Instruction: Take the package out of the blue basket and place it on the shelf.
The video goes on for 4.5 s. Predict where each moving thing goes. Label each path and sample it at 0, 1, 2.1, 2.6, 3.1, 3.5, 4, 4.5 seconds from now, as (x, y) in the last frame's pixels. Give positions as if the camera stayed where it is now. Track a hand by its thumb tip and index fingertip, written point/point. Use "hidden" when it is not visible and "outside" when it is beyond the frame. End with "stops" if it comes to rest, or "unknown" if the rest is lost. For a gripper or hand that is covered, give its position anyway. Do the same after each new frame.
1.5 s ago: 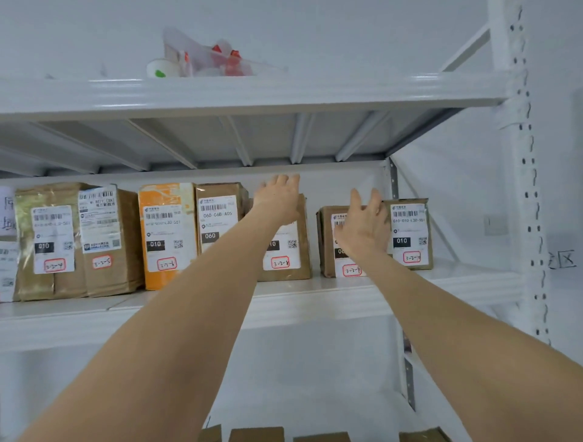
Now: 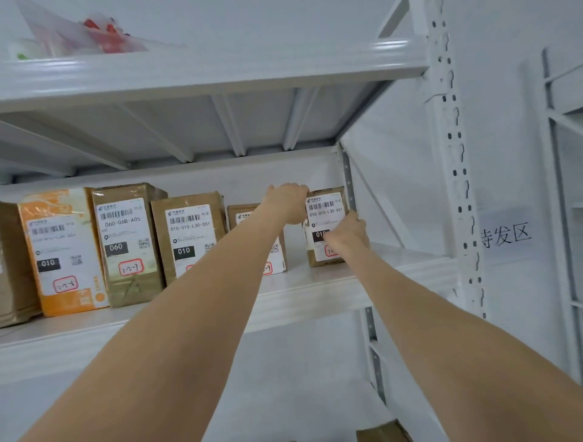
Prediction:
small brown box with 010 label: (326, 226) (302, 227) hidden hidden hidden hidden hidden hidden
left hand: (304, 206)/(304, 192) (259, 222)/(262, 196) outside outside outside outside outside outside
right hand: (332, 238)/(348, 218) (297, 235)/(321, 208) outside outside outside outside outside outside

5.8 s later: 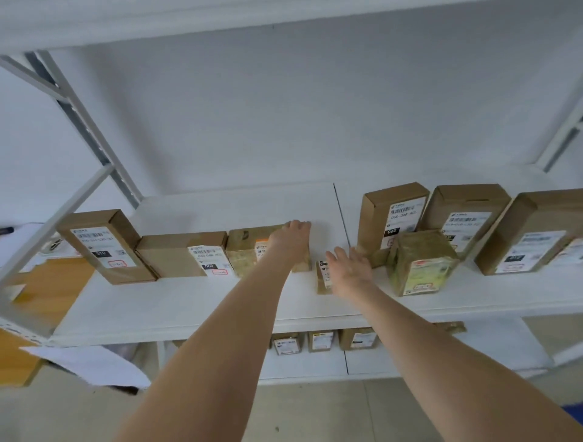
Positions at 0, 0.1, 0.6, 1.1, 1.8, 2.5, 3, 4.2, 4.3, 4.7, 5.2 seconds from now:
tiny low brown box: (335, 276) (336, 275) (328, 256) (330, 255) (362, 249) stops
tall brown box with 060 label: (392, 221) (392, 221) (392, 221) (392, 221) (388, 222) (384, 224) (377, 227) (405, 201) (406, 203) (410, 201) (412, 201)
left hand: (293, 247)/(305, 221) (294, 245)/(306, 215) (289, 244)/(302, 220) (291, 249)/(300, 221) (377, 203)/(382, 182) (402, 214)/(401, 174) (384, 200)/(398, 181) (401, 180)/(406, 171) (403, 180)/(408, 172) (406, 184)/(412, 167) (412, 198)/(413, 167)
right hand: (339, 283)/(330, 253) (338, 277)/(330, 256) (326, 259)/(323, 242) (334, 275)/(324, 242) (412, 239)/(406, 218) (443, 210)/(441, 167) (469, 207)/(448, 182) (441, 194)/(449, 160) (462, 201)/(462, 179) (462, 195)/(456, 169) (453, 202)/(456, 164)

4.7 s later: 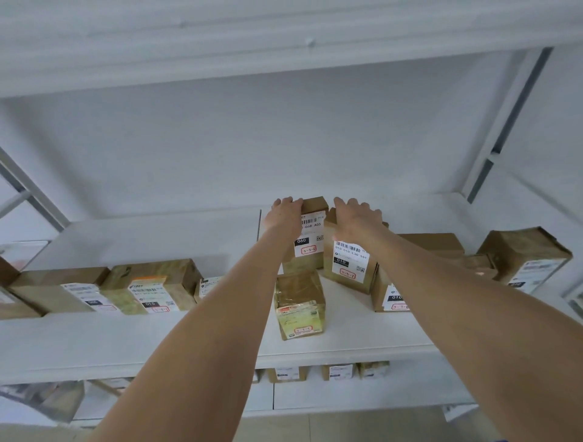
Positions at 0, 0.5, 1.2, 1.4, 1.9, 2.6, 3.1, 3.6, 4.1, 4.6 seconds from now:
small box with yellow-green label: (300, 305) (300, 305) (300, 305) (300, 305) (300, 305) (300, 305) (300, 305) (302, 311) (256, 285) (253, 284)
left hand: (286, 220)/(298, 202) (292, 235)/(297, 202) (182, 282)/(188, 255) (160, 280)/(172, 257) (160, 272)/(176, 267) (222, 266)/(232, 249) (273, 289)/(280, 265) (309, 320)/(303, 264) (253, 294)/(258, 249) (255, 289)/(255, 252)
right hand: (340, 233)/(339, 206) (324, 241)/(333, 202) (229, 279)/(217, 249) (224, 294)/(221, 267) (226, 284)/(226, 279) (249, 260)/(252, 239) (338, 301)/(340, 277) (329, 302)/(331, 281) (300, 282)/(292, 274) (289, 238)/(289, 190)

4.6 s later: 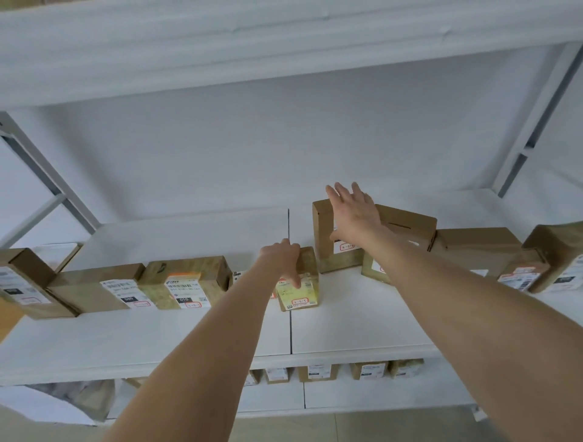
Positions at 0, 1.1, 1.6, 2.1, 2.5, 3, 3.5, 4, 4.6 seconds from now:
tiny low brown box: (244, 281) (244, 281) (244, 281) (256, 284) stops
tall brown box with 060 label: (338, 235) (345, 258) stops
tall brown mailer box with 010 label: (401, 242) (401, 242) (401, 242) (401, 242) (401, 242) (401, 242) (411, 258) (409, 254) (406, 255)
large brown box with 010 label: (474, 255) (474, 255) (474, 255) (474, 255) (474, 255) (474, 255) (463, 268) (457, 251) (458, 254)
left hand: (300, 286)/(296, 249) (295, 283)/(296, 252) (250, 268)/(252, 247) (255, 273)/(260, 271) (242, 254)/(249, 242) (348, 243)/(351, 218) (402, 243)/(401, 208) (400, 237)/(397, 217) (402, 239)/(399, 214)
right hand: (333, 235)/(331, 187) (333, 241)/(326, 218) (277, 270)/(275, 230) (294, 271)/(281, 248) (287, 264)/(276, 234) (425, 236)/(413, 193) (484, 244)/(464, 224) (476, 228)/(454, 211) (475, 225)/(444, 211)

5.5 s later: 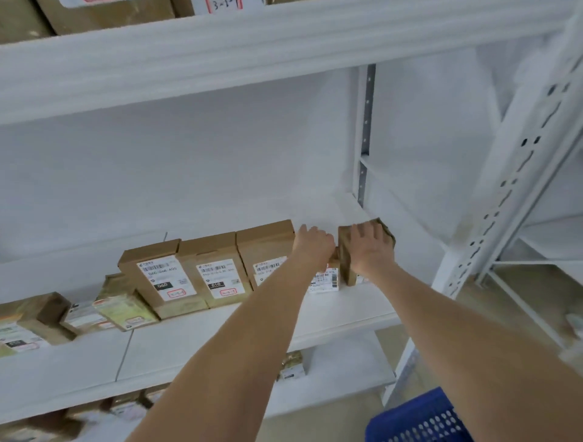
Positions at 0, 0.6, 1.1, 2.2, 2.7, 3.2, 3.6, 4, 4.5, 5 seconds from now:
left hand: (321, 264)/(322, 239) (312, 246)/(318, 249) (315, 251)/(321, 244) (220, 389)/(232, 355) outside outside outside outside/(22, 438) (40, 402)/(22, 386) (46, 406)/(35, 387)
right hand: (356, 257)/(355, 225) (352, 263)/(351, 230) (350, 262)/(349, 236) (282, 371)/(278, 318) outside outside outside outside/(54, 418) (89, 419)/(83, 388) (77, 421)/(84, 395)

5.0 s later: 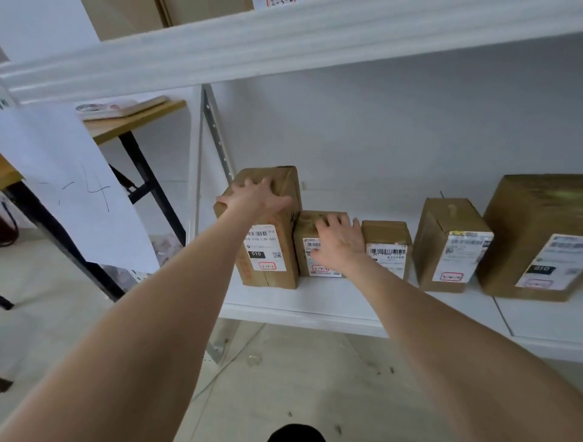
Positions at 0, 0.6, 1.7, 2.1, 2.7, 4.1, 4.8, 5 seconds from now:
narrow upright brown box: (452, 244) (452, 244) (429, 245) (440, 259) (441, 241) stops
bulky taped brown box: (537, 237) (537, 237) (537, 237) (555, 243) (566, 243) (553, 237) outside outside
left hand: (287, 201)/(268, 179) (310, 197)/(293, 175) (390, 211)/(389, 190) (490, 204)/(494, 175) outside outside outside outside
right hand: (310, 248)/(317, 220) (363, 239)/(375, 220) (429, 207)/(433, 192) (535, 206)/(528, 183) outside outside outside outside

